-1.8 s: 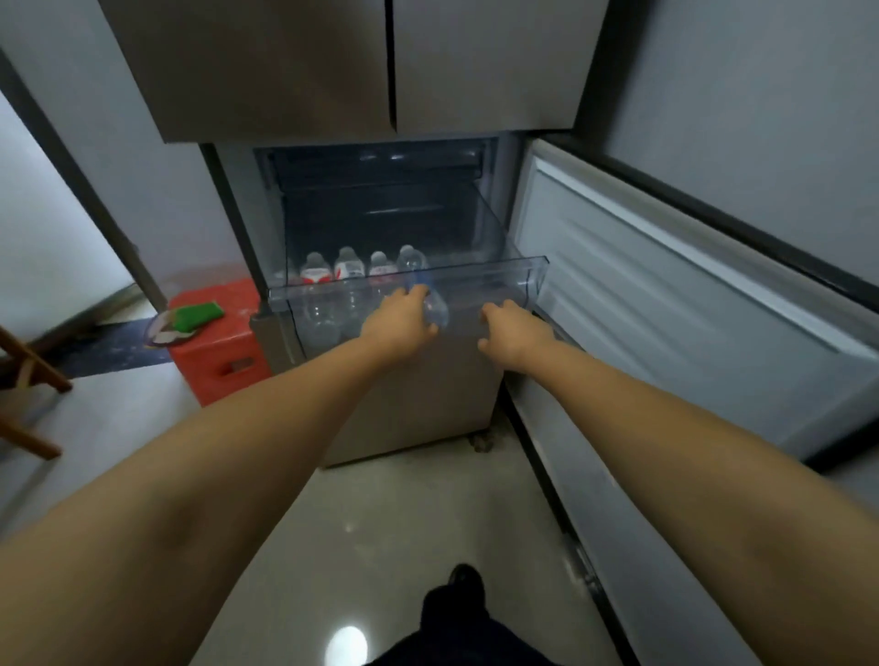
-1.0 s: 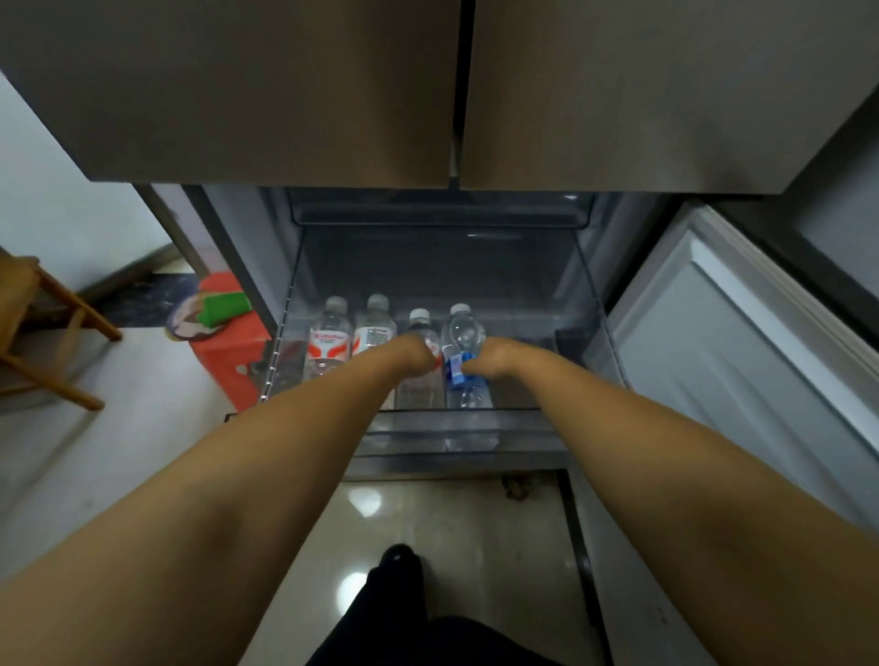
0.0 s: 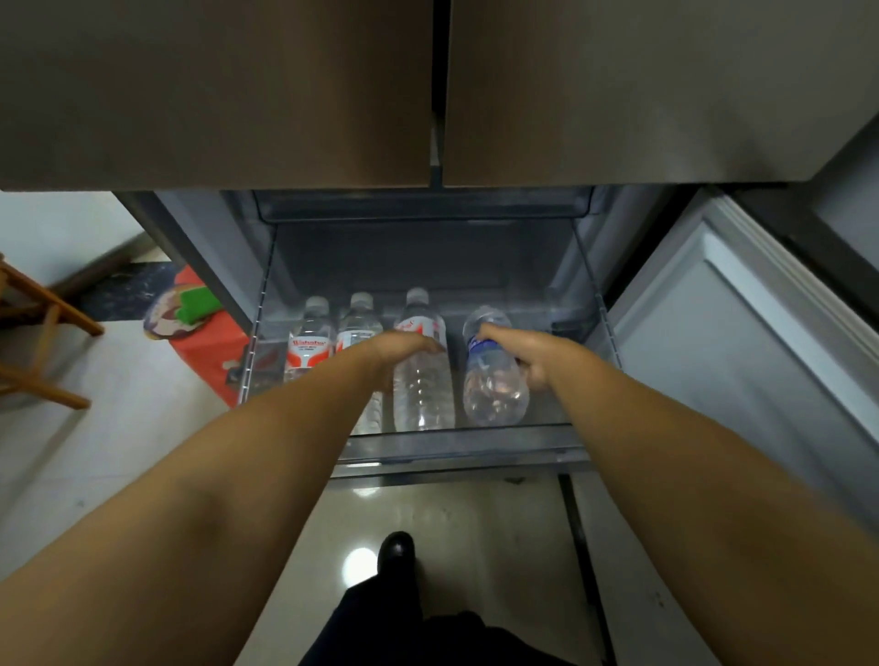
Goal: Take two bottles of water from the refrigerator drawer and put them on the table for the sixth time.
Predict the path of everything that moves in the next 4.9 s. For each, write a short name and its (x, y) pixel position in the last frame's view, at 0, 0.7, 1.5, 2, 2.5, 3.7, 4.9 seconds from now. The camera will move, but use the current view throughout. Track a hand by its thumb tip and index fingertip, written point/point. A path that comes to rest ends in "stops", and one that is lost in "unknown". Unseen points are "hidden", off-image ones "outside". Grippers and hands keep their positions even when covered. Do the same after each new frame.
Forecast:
blue-label water bottle: (492, 364) (573, 342) (717, 566) outside outside hidden hidden
red-and-white-label water bottle: (422, 363) (458, 349) (562, 552) outside outside hidden hidden
left hand: (454, 354)/(428, 354) (466, 296)/(484, 321) (623, 553)/(620, 544) outside outside unknown
right hand: (470, 342)/(476, 361) (562, 297)/(544, 325) (672, 524)/(697, 525) outside outside unknown

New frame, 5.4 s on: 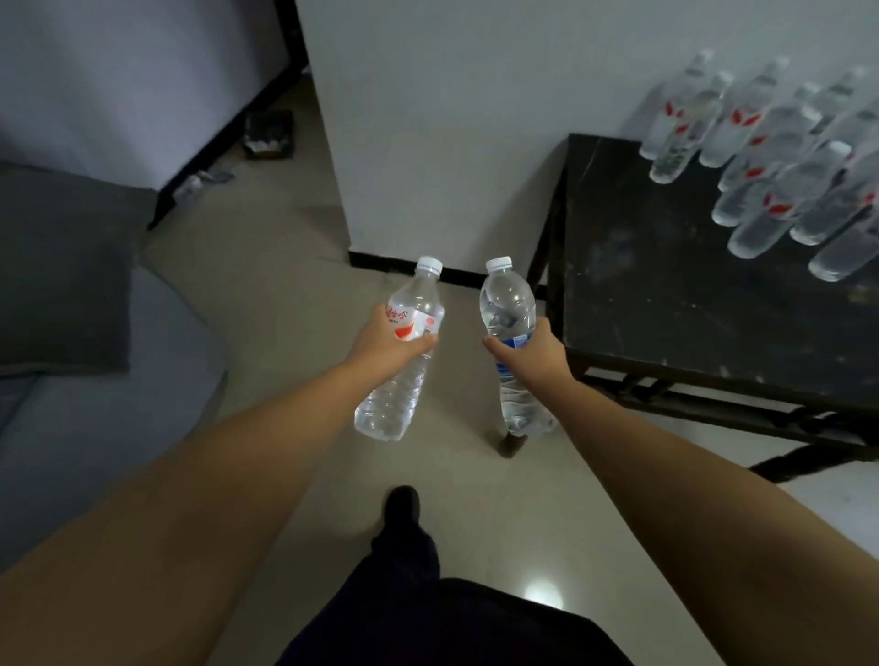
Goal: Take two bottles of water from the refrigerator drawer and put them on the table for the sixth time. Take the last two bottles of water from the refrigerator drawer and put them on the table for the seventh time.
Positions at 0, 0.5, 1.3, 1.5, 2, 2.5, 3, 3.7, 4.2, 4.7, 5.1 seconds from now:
blue-label water bottle: (514, 347) (569, 291) (679, 239) (698, 231) (703, 237) (701, 251) (707, 237) (707, 237) (707, 237) hidden hidden
red-and-white-label water bottle: (402, 350) (473, 258) (608, 201) (644, 192) (683, 196) (680, 199) (689, 191) (689, 191) (689, 191) hidden hidden
left hand: (437, 336)/(402, 312) (508, 229)/(485, 210) (646, 164)/(628, 147) (676, 153)/(661, 135) (708, 159)/(698, 143) (695, 170)/(691, 147) (653, 179)/(652, 167) (511, 215)/(508, 212) (332, 249)/(325, 234) (161, 348)/(141, 348) (166, 486)/(126, 512)
right hand: (485, 337)/(518, 324) (546, 250)/(576, 253) (672, 184)/(701, 191) (688, 178)/(725, 181) (687, 184)/(726, 186) (683, 200)/(723, 208) (671, 235)/(688, 243) (569, 240)/(574, 243) (407, 254)/(413, 253) (248, 305)/(251, 299) (196, 401)/(191, 398)

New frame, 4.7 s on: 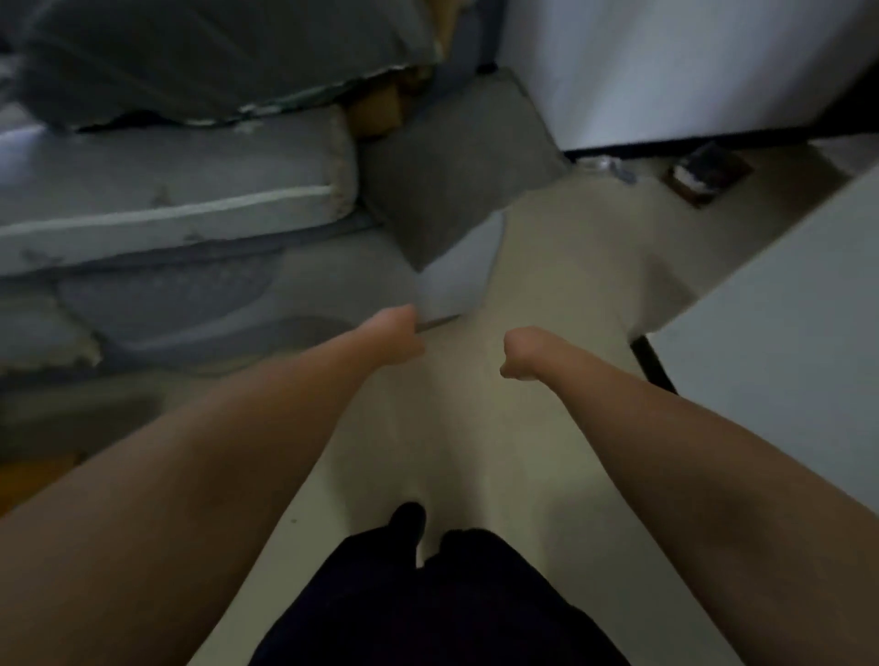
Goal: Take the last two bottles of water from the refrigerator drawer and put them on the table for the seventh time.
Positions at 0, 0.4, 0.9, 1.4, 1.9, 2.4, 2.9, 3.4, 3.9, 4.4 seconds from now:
left hand: (420, 340)/(411, 319) (312, 454)/(282, 433) outside outside unknown
right hand: (506, 367)/(514, 357) (394, 403)/(395, 389) (189, 660)/(179, 627) outside outside unknown

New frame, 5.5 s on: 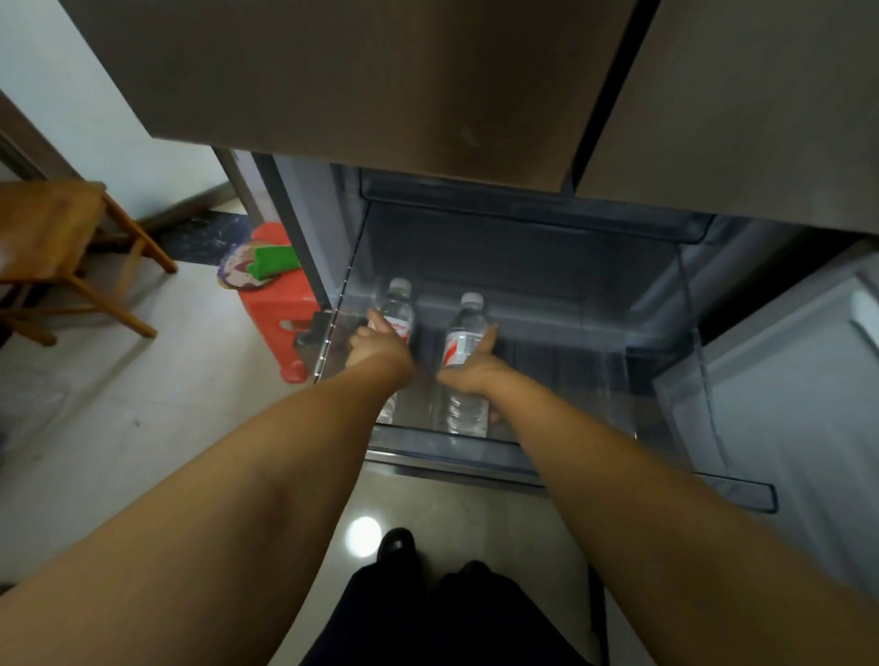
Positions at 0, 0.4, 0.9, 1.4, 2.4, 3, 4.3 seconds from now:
red-and-white-label water bottle: (390, 341) (407, 347) (450, 316) (483, 369) outside outside hidden
red-and-white-label water bottle: (467, 364) (479, 367) (561, 335) (606, 398) outside outside hidden
left hand: (398, 365)/(360, 309) (431, 332)/(409, 333) (456, 270)/(476, 292) (507, 327)/(534, 364) outside outside unknown
right hand: (437, 377)/(499, 325) (472, 344)/(466, 354) (577, 280)/(532, 310) (647, 345)/(572, 349) outside unknown

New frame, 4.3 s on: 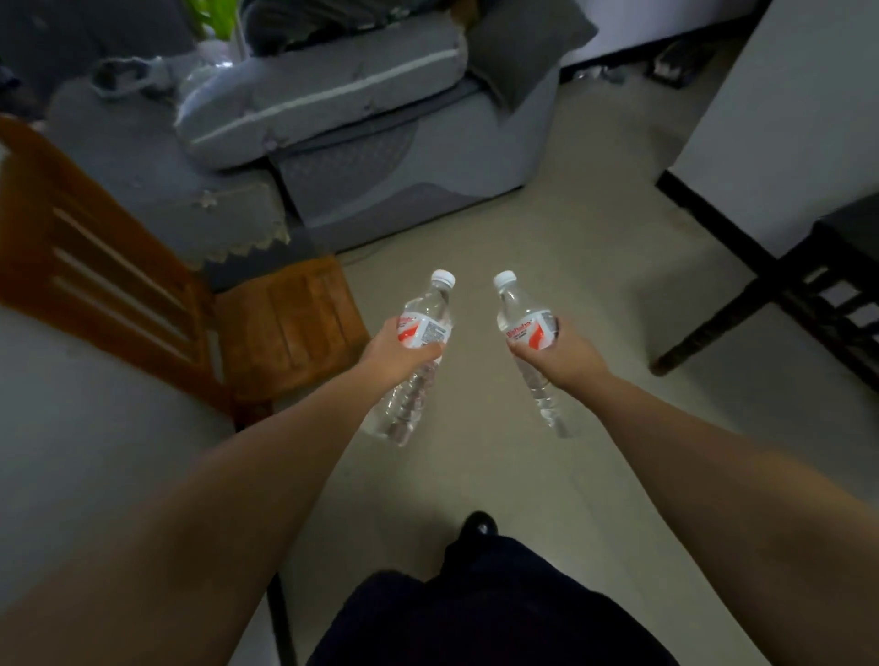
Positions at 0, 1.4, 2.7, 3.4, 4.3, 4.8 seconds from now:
red-and-white-label water bottle: (415, 357) (669, 195) outside outside outside outside
red-and-white-label water bottle: (534, 353) (765, 234) outside outside outside outside
left hand: (443, 344)/(411, 323) (708, 167)/(704, 159) outside outside outside outside
right hand: (510, 341)/(536, 329) (762, 178)/(789, 207) outside outside outside outside

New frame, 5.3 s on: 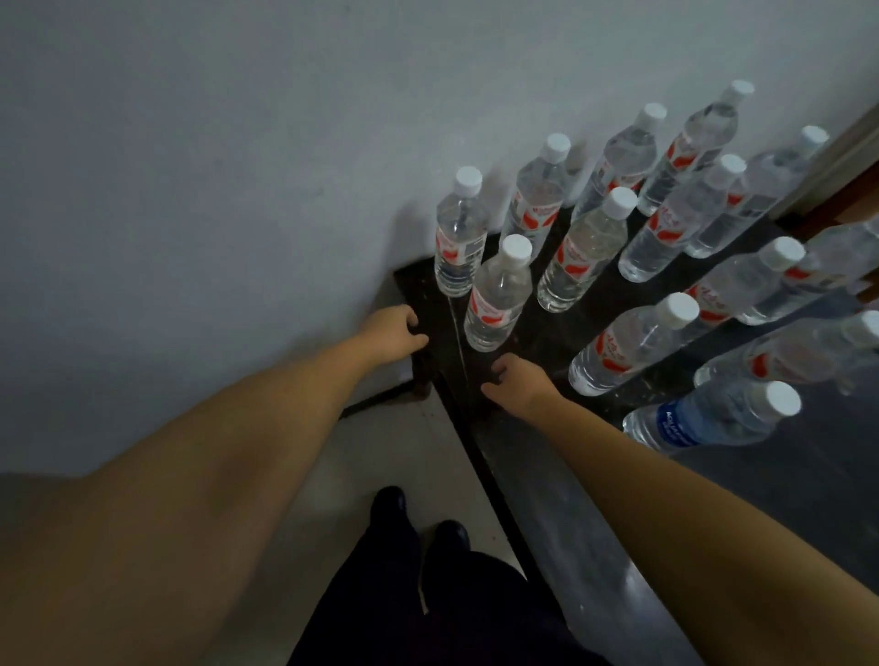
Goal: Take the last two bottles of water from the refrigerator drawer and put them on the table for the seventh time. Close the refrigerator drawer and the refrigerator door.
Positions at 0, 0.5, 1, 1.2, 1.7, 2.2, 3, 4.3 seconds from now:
left hand: (426, 335)/(413, 321) (336, 483)/(327, 474) outside outside outside outside unknown
right hand: (482, 387)/(494, 366) (432, 445)/(430, 434) (297, 663)/(292, 635) outside outside unknown

